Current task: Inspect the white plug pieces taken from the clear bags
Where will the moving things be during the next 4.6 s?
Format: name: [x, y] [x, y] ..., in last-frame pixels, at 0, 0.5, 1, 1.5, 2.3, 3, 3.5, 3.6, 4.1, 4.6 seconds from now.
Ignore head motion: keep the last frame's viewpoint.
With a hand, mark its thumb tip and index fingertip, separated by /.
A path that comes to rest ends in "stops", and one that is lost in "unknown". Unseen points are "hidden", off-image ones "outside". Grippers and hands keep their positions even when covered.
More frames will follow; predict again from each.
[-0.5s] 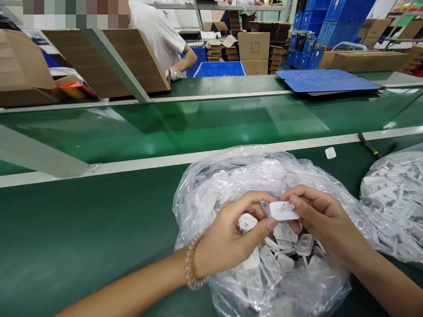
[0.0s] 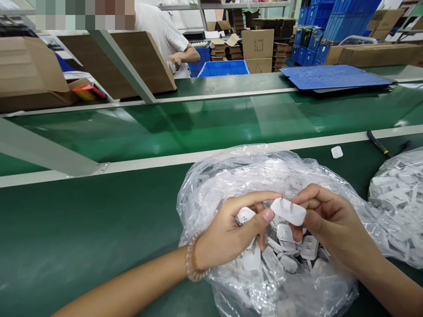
white plug piece with metal prongs: hidden hidden hidden hidden [284, 216] [292, 238] [290, 254] [292, 255] hidden hidden
white plastic plug piece: [245, 216] [243, 216] [248, 218] [253, 222] [255, 229] [248, 260] hidden hidden hidden hidden
left hand: [278, 212]/[286, 198] [273, 212]/[283, 199] [277, 214]/[287, 213] [283, 219]/[282, 232] [274, 202]/[269, 228] [277, 254]/[274, 251] [281, 272]/[284, 266] [275, 269]/[283, 267] unknown

